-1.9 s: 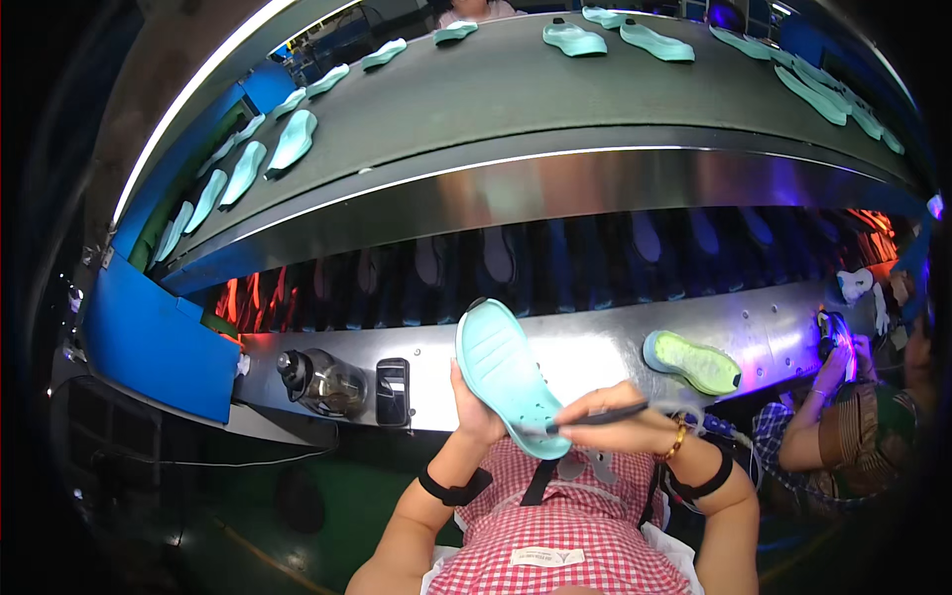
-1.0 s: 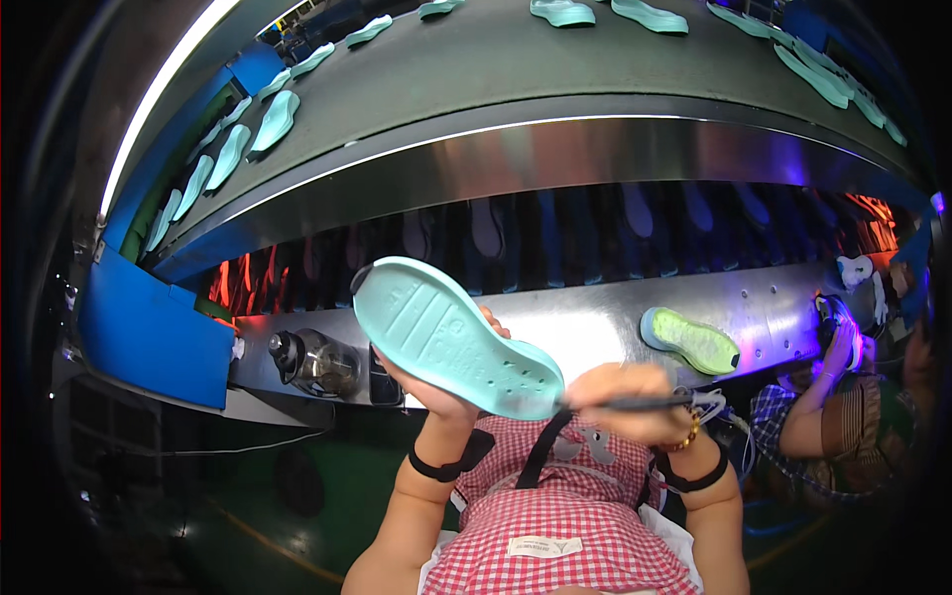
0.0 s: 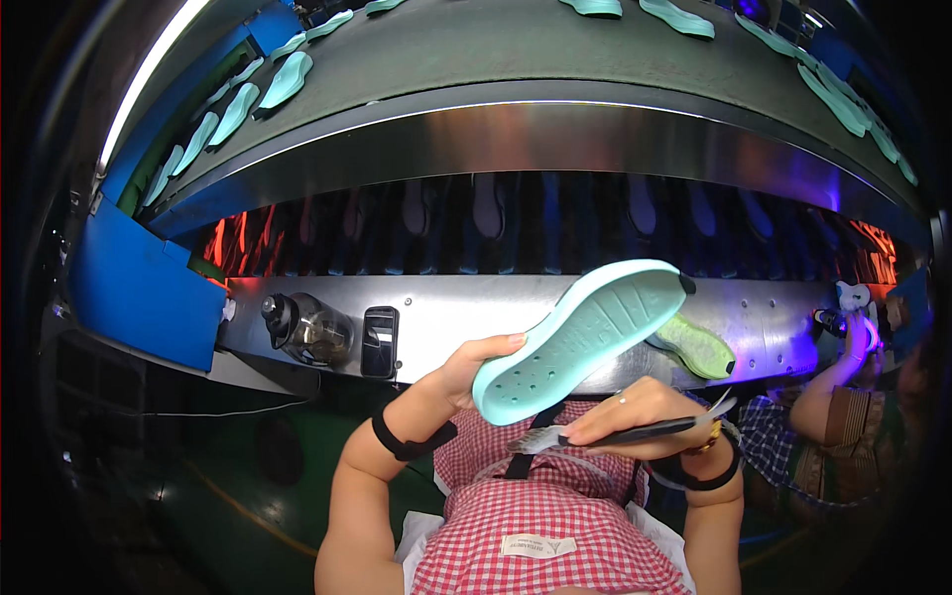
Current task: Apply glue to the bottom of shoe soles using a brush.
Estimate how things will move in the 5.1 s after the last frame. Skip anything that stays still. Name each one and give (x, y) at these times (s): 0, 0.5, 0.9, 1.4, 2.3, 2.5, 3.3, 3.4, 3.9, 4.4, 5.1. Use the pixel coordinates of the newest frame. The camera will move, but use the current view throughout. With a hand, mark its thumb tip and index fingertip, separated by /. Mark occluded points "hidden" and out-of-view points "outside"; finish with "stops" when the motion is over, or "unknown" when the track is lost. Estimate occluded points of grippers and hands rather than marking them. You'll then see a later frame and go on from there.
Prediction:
black-handled glue brush: (607, 436) (615, 431) (630, 439) (587, 443) (601, 413) (597, 376) (594, 383) (603, 416) (618, 411) (641, 378) (658, 314)
turquoise shoe sole: (580, 339) (560, 374) (523, 358) (510, 345) (481, 313) (498, 285) (534, 264) (544, 280) (581, 369) (555, 358) (583, 341)
left hand: (518, 337)/(557, 343) (509, 353)/(542, 366) (443, 308)/(502, 315) (443, 311)/(518, 298) (417, 298)/(488, 264) (441, 307)/(508, 275) (475, 292)/(533, 274) (477, 289)/(541, 276) (558, 350)/(573, 361) (533, 343)/(548, 350) (551, 332)/(582, 331)
right hand: (596, 452)/(579, 438) (618, 442)/(596, 432) (614, 451)/(606, 433) (577, 446)/(572, 436) (592, 424)/(582, 407) (597, 393)/(587, 376) (580, 401)/(572, 381) (580, 438)/(569, 420) (617, 419)/(599, 413) (641, 391)/(628, 376) (646, 305)/(643, 291)

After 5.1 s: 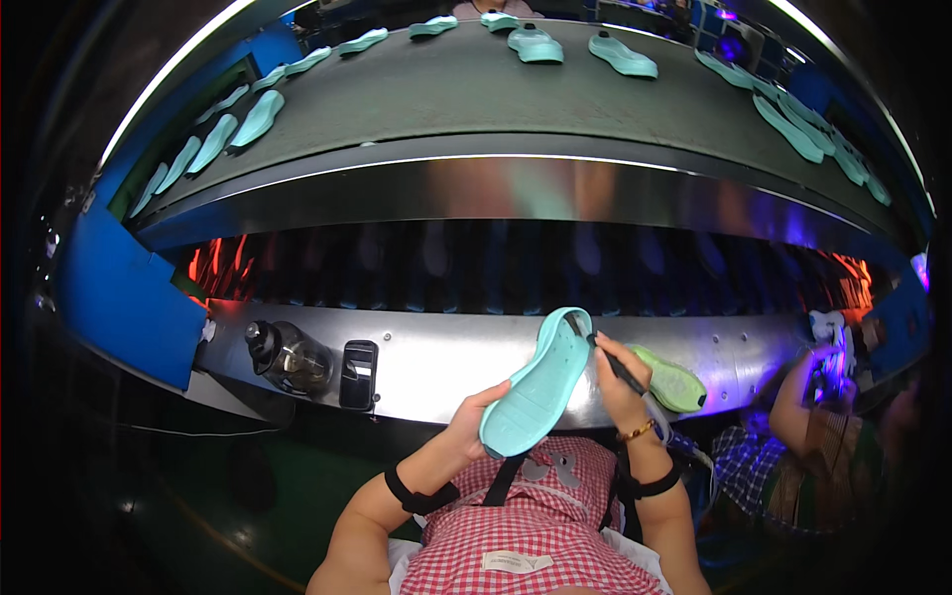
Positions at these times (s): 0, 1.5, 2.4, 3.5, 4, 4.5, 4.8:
black-handled glue brush: (613, 363) (570, 353) (576, 359) (614, 377) (594, 378) (617, 367) (632, 367)
turquoise shoe sole: (540, 385) (304, 83) stops
turquoise shoe sole: (535, 45) (535, 45) (535, 45) (535, 45) (518, 52) (575, 78) (466, 158)
left hand: (506, 381)/(538, 379) outside outside (515, 40)/(496, 40) (554, 64)/(563, 40) (544, 116)/(535, 92) (357, 192)/(381, 173)
right hand: (601, 355)/(599, 341) (575, 364)/(571, 342) (578, 364)/(575, 350) (616, 380)/(611, 374) (595, 377)/(587, 370) (619, 367)/(609, 358) (622, 369)/(624, 355)

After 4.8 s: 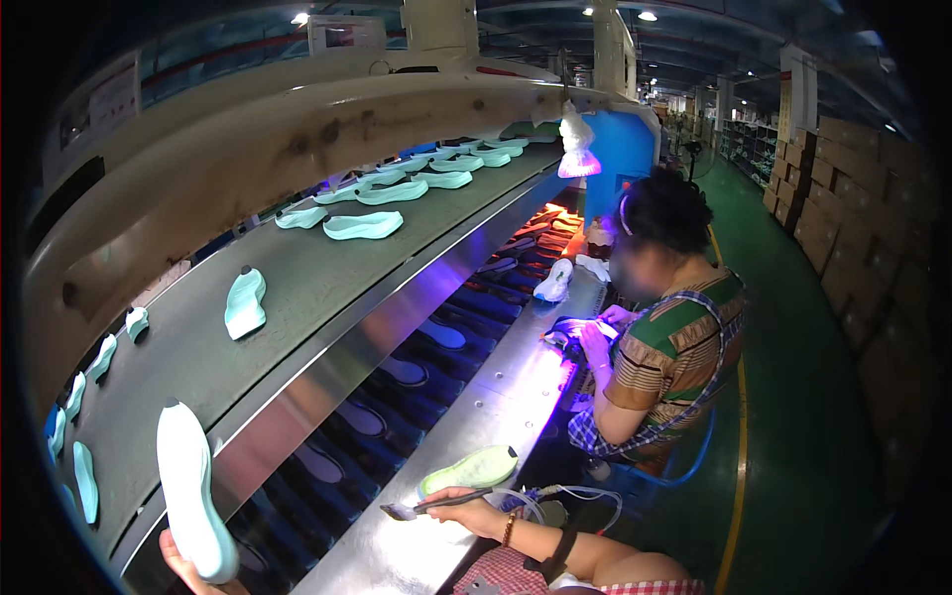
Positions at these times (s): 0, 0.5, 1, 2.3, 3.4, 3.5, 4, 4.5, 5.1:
black-handled glue brush: (437, 503) (414, 530) (411, 557) (426, 565) (429, 555) (434, 551) (417, 547) (381, 538) (433, 592)
turquoise shoe sole: (192, 491) (371, 586) (363, 575) hidden hidden hidden (389, 580) (391, 585) (362, 589)
left hand: (166, 561)/(166, 536) (326, 583)/(346, 556) (334, 562)/(358, 536) (349, 556)/(376, 531) (355, 554)/(387, 530) (349, 552)/(385, 527) (339, 586)/(363, 555) (345, 589)/(374, 556) outside/(343, 566)
right hand: (432, 513)/(424, 502) (412, 542)/(398, 536) (399, 578)/(388, 575) (467, 410)/(443, 421) (417, 559)/(397, 552) (417, 553)/(394, 543) (418, 561)/(401, 556) (380, 548)/(369, 540) outside

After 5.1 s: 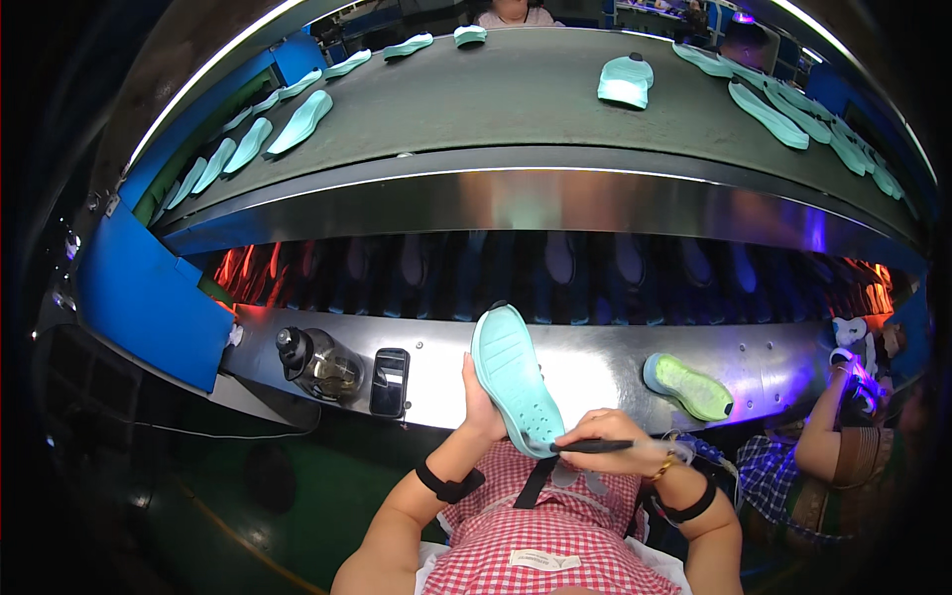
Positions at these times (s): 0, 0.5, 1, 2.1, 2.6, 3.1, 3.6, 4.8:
black-handled glue brush: (580, 446) (596, 388) (615, 425) (612, 464) (619, 450) (628, 442) (601, 459) (592, 450)
turquoise shoe sole: (516, 381) (532, 386) (478, 357) (593, 389) (559, 413) (507, 389) (505, 384) (532, 325)
left hand: (467, 355)/(527, 348) (471, 353)/(539, 340) (402, 351)/(489, 314) (539, 384)/(577, 390) (518, 396)/(548, 401) (464, 360)/(520, 352) (441, 362)/(514, 341) (479, 354)/(540, 333)
right hand: (571, 451)/(561, 437) (577, 398)/(574, 379) (592, 441)/(587, 420) (598, 474)/(584, 459) (620, 459)/(605, 447) (611, 456)/(605, 438) (584, 468)/(578, 451) (576, 455)/(568, 437)

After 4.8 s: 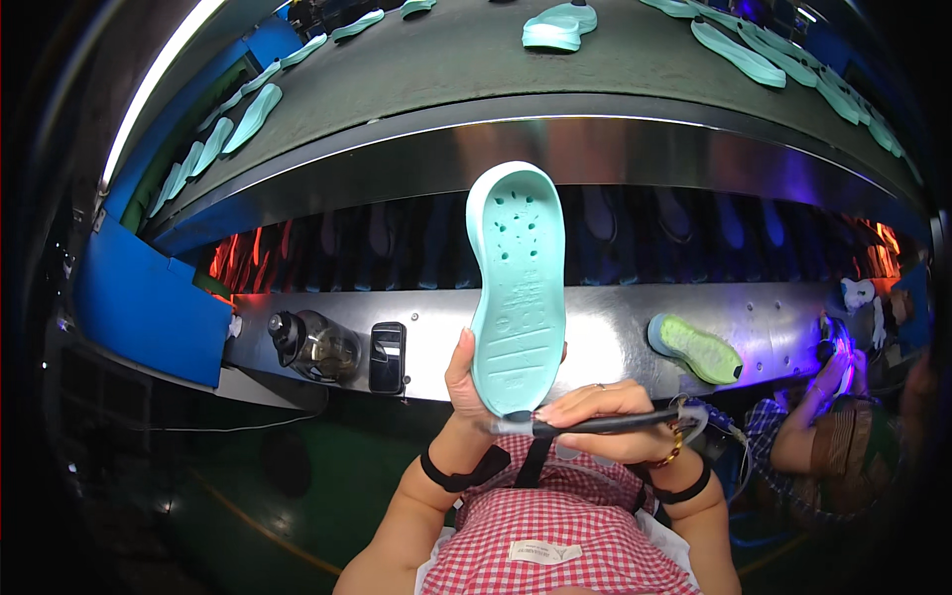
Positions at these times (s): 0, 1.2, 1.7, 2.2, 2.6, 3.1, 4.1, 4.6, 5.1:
black-handled glue brush: (586, 425) (614, 404) (615, 400) (591, 354) (602, 374) (594, 308) (646, 346) (657, 351) (669, 335)
turquoise shoe sole: (518, 292) (569, 367) (555, 353) (570, 340) (545, 331) (551, 332) (282, 104) stops
turquoise shoe sole: (558, 27) (558, 27) (558, 27) (558, 27) (558, 27) (558, 27) (558, 27) (541, 6) (493, 283)
left hand: (462, 327)/(528, 300) (532, 360)/(554, 359) (519, 352)/(540, 346) (537, 350)/(550, 336) (503, 336)/(539, 332) (525, 336)/(556, 331) (491, 51)/(441, 35) (500, 79)/(482, 65) (410, 304)/(484, 273)
right hand: (570, 431)/(560, 412) (620, 418)/(595, 411) (610, 413)/(596, 403) (570, 364)/(568, 361) (597, 374)/(587, 362) (592, 323)/(596, 302) (661, 348)/(643, 333) (652, 357)/(651, 341) (664, 339)/(662, 323)

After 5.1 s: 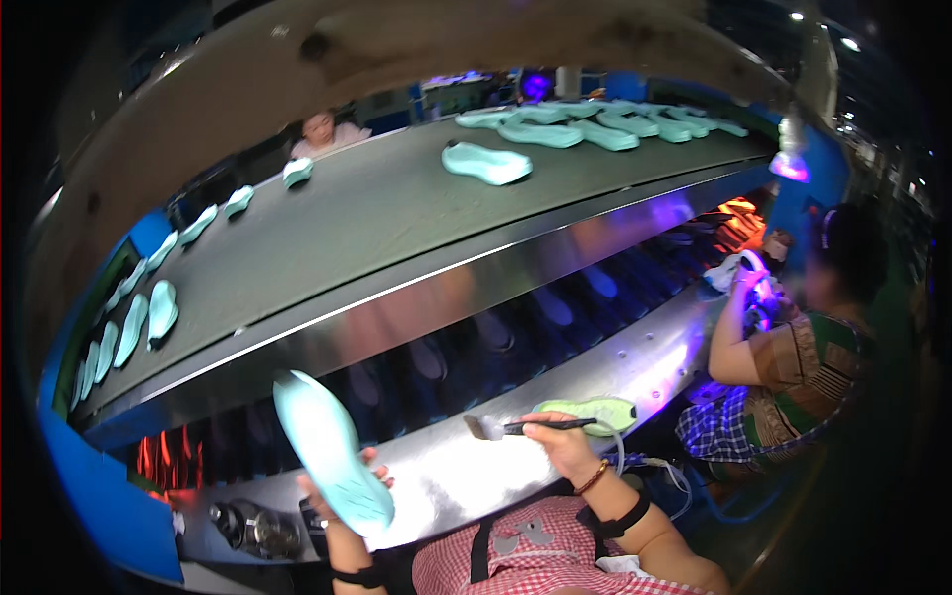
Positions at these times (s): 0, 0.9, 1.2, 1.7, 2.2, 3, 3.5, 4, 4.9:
black-handled glue brush: (531, 427) (457, 472) (483, 469) (493, 517) (490, 503) (510, 519) (520, 500) (528, 505) (502, 498)
turquoise shoe sole: (332, 452) (442, 476) (433, 487) (394, 481) (358, 477) (458, 453) (465, 490) (401, 491) (396, 487)
left hand: (303, 480)/(352, 439) (396, 475)/(434, 449) (381, 481)/(429, 454) (346, 484)/(399, 447) (306, 505)/(351, 445) (416, 486)/(451, 471) (424, 491)/(462, 486) (351, 486)/(396, 462) (330, 490)/(377, 443)
right hand: (528, 432)/(521, 419) (454, 480)/(447, 469) (477, 488)/(465, 479) (480, 524)/(465, 515) (489, 510)/(476, 503) (510, 532)/(492, 526) (532, 510)/(509, 509) (529, 520)/(513, 507) (492, 516)/(477, 503)

